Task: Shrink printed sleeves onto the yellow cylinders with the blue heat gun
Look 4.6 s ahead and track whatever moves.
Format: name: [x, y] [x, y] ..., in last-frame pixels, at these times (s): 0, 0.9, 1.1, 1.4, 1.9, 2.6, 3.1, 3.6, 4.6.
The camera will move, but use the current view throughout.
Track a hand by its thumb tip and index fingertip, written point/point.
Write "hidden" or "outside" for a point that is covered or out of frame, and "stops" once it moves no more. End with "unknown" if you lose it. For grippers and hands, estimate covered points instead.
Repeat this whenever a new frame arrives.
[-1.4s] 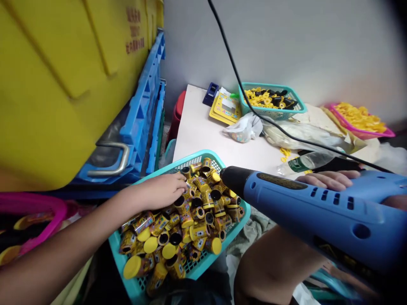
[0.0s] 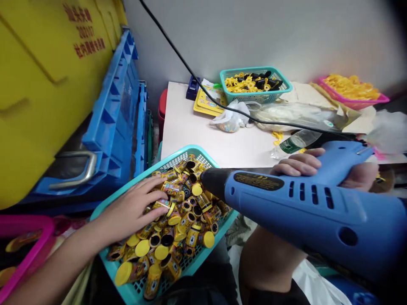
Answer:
blue heat gun: [312, 208] hidden hidden hidden [336, 235] [287, 223] [275, 217] [280, 218] [322, 280]
left hand: [166, 209]/[166, 201] [191, 182]/[186, 184] [191, 183]/[187, 184] [194, 188]/[194, 182] [186, 177]/[194, 164] [122, 218]/[129, 202] [123, 226]/[134, 208] [123, 228]/[136, 210] [115, 223]/[128, 209]

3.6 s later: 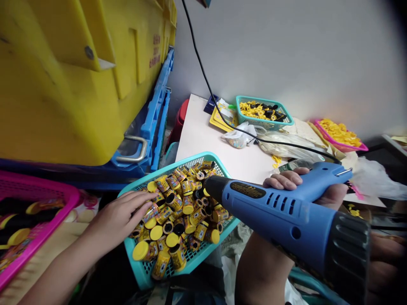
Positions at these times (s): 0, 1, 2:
blue heat gun: [287, 212] [315, 252] [293, 265]
left hand: [153, 207]/[158, 196] [149, 200]/[154, 193] [145, 205]/[150, 195]
right hand: [359, 192]/[307, 174] [348, 197]/[303, 183] [356, 227]/[300, 196]

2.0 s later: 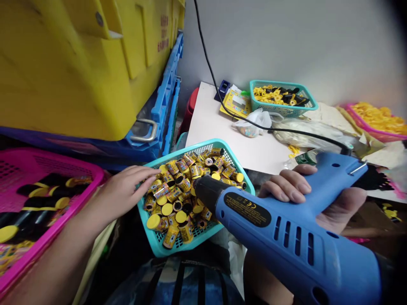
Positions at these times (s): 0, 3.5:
blue heat gun: [296, 237] [387, 242]
left hand: [155, 181]/[160, 174] [220, 171]/[215, 170]
right hand: [372, 199]/[311, 173] outside

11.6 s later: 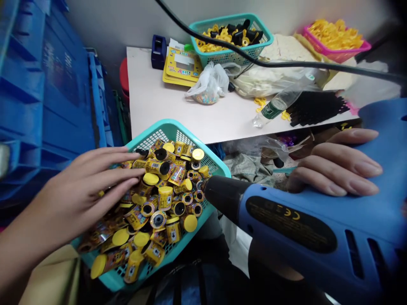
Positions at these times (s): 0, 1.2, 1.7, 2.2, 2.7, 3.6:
blue heat gun: hidden [208, 100] [168, 100] [170, 104] stops
teal basket of sleeved yellow cylinders: [155, 205] hidden hidden [157, 197] [160, 213] [158, 214]

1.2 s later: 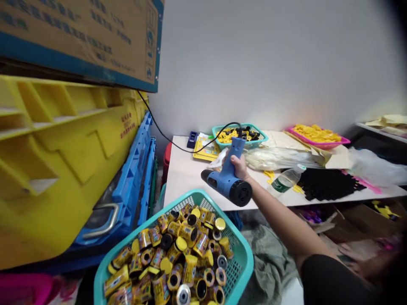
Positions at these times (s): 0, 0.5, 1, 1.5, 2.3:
blue heat gun: [229, 180] [197, 172] stops
teal basket of sleeved yellow cylinders: hidden hidden [175, 269] [182, 291] [178, 292]
right hand: [230, 154]/[224, 158] [198, 150]/[194, 153] [225, 183]/[220, 188] [254, 270]/[239, 254] [227, 292]/[228, 265]

